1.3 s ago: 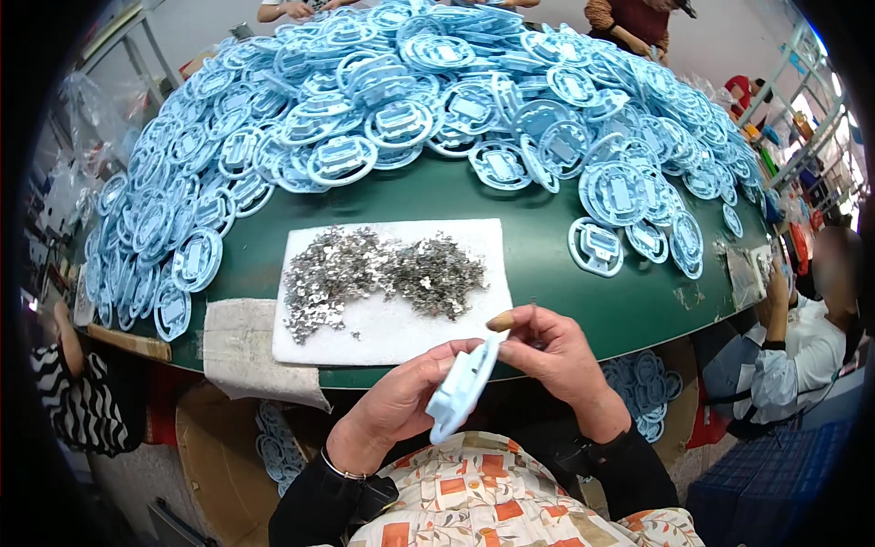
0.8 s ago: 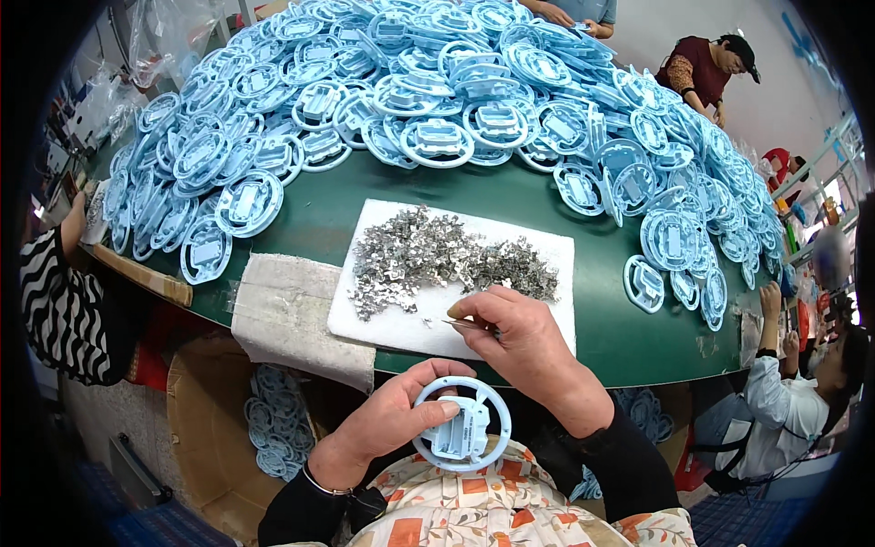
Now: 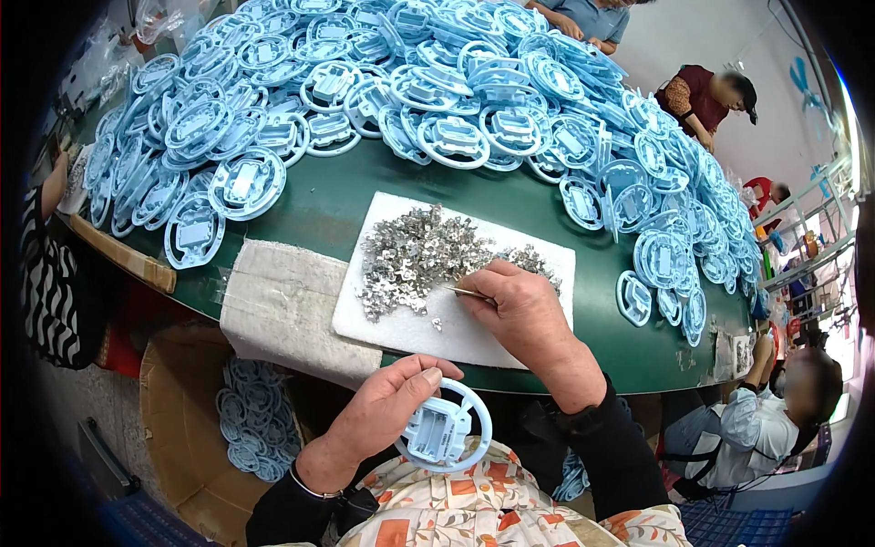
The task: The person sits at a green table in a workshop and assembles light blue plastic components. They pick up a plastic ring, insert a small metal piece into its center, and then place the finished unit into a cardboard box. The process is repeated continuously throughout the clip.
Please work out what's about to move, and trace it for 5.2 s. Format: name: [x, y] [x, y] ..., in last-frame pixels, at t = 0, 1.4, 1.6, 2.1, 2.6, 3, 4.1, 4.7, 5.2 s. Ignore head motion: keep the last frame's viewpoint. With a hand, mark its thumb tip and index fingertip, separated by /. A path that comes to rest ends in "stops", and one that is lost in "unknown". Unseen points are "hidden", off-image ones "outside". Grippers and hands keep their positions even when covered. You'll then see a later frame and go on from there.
light blue plastic ring: [443, 427] [464, 371] [462, 370] [450, 378] [442, 374] [459, 387] [425, 431] [419, 386] [502, 390]
thin metal pick tool: [472, 293] [517, 276] [513, 273] [504, 277] [484, 289] [515, 310] [419, 324] [464, 295] [545, 326]
small metal contact piece: hidden [472, 291] [469, 296] [463, 298] [457, 303] [479, 318] hidden hidden [523, 337]
left hand: [435, 374]/[457, 376] [458, 305]/[466, 298] [457, 305]/[465, 303] [455, 306]/[460, 313] [447, 300]/[456, 309] [472, 320]/[473, 322] [430, 381]/[434, 388] [421, 322]/[425, 316] [507, 338]/[508, 337]
right hand: [469, 300]/[467, 290] [483, 287]/[481, 293] [482, 287]/[478, 293] [473, 296]/[471, 290] [470, 295]/[475, 282] [493, 321]/[491, 304] [444, 333]/[444, 327] [459, 321]/[464, 314] [541, 344]/[534, 342]

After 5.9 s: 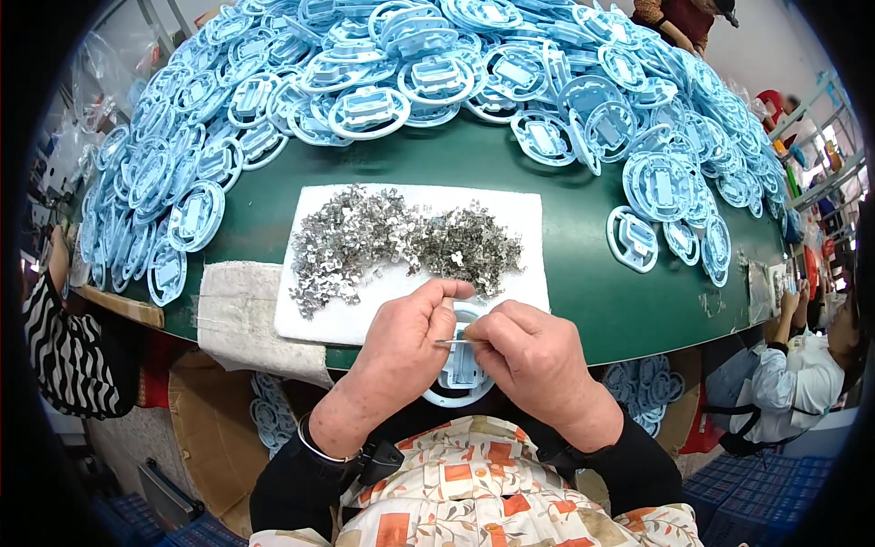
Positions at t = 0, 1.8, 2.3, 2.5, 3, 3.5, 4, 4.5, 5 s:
light blue plastic ring: [457, 358] [455, 357] [527, 375] [535, 378] [499, 350] [509, 358] [514, 339] [482, 306] [464, 311]
thin metal pick tool: [454, 342] [465, 335] [566, 314] [571, 320] [583, 328] [586, 307] [600, 305] [605, 290] [606, 286]
left hand: [450, 300]/[466, 295] [437, 302]/[457, 293] [497, 332]/[516, 311] [512, 354]/[526, 315] [516, 343]/[547, 319] [527, 341]/[561, 338] [519, 310]/[570, 324] [466, 261]/[554, 285] [444, 270]/[539, 288]
right hand: [481, 345]/[480, 334] [514, 358]/[502, 332] [561, 334]/[541, 330] [567, 337]/[547, 334] [552, 349]/[557, 312] [547, 346]/[539, 319] [570, 324]/[562, 301] [600, 287]/[580, 285] [596, 286]/[578, 290]

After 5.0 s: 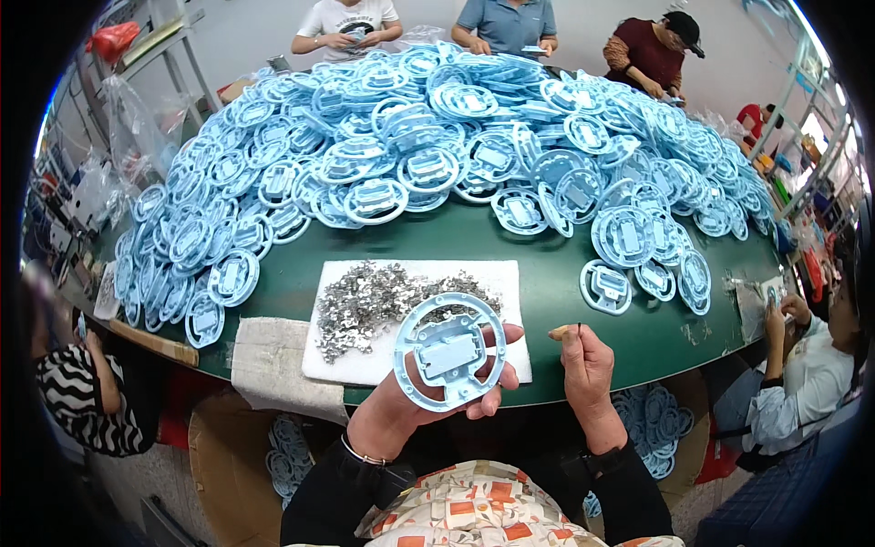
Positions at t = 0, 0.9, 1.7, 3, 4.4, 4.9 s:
light blue plastic ring: [450, 351] [263, 469] hidden hidden hidden hidden
light blue plastic ring: [376, 200] [376, 200] [380, 193] [500, 380] [405, 417] [425, 406]
thin metal pick tool: [578, 330] [589, 322] [570, 337] [564, 363] [420, 336] [466, 330]
left hand: [433, 320]/[511, 333] [245, 462]/[249, 450] [368, 208]/[387, 177] [469, 371]/[486, 360] [403, 377]/[413, 377] [419, 362]/[425, 359]
right hand: [567, 330]/[555, 336] [579, 327]/[564, 336] [560, 337]/[552, 343] [546, 377]/[533, 372] [432, 352]/[432, 342] [441, 352]/[445, 345]

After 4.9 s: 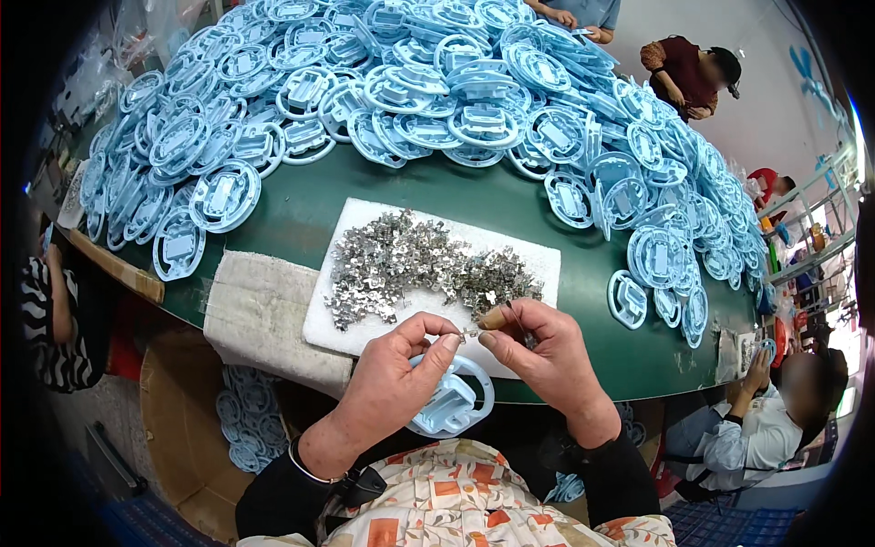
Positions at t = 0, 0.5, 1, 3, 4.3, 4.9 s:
light blue plastic ring: [451, 397] [463, 401] [480, 402] hidden [447, 370] [458, 360]
thin metal pick tool: [517, 320] hidden hidden hidden hidden [574, 376]
small metal contact piece: [469, 334] [482, 344] [484, 347] hidden [558, 402] [553, 392]
left hand: [456, 346]/[456, 341] [475, 353]/[473, 349] [472, 350]/[469, 347] outside [406, 341]/[416, 324] [408, 328]/[423, 315]
right hand: [484, 340]/[487, 331] [493, 349]/[497, 346] [495, 352]/[497, 354] unknown

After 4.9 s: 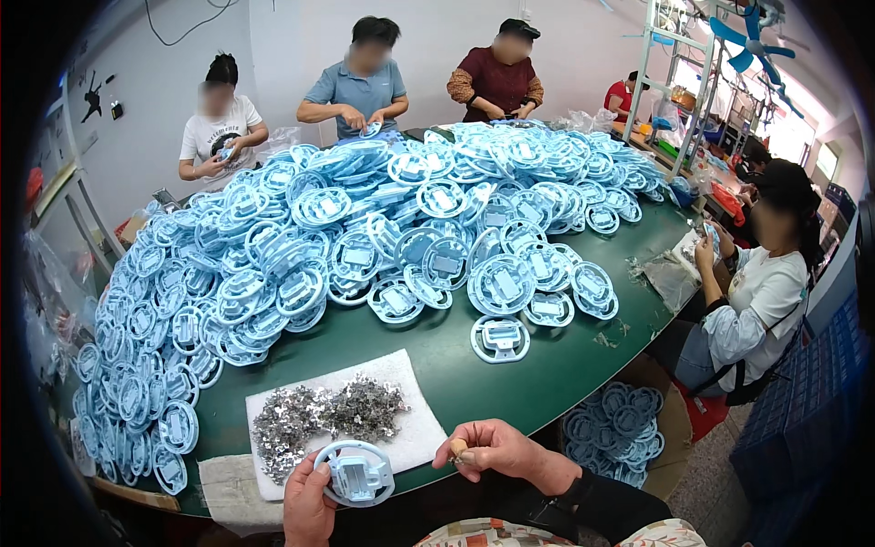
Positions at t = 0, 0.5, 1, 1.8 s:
light blue plastic ring: [354, 473] [357, 473] [356, 468] [363, 455]
thin metal pick tool: [468, 438] [471, 423] [478, 414] [481, 414]
left hand: [322, 465]/[331, 451] [329, 456]/[342, 448] [331, 447]/[334, 434] unknown
right hand: [461, 454]/[457, 456] [457, 443]/[455, 443] [459, 436]/[455, 438] [465, 435]/[461, 437]

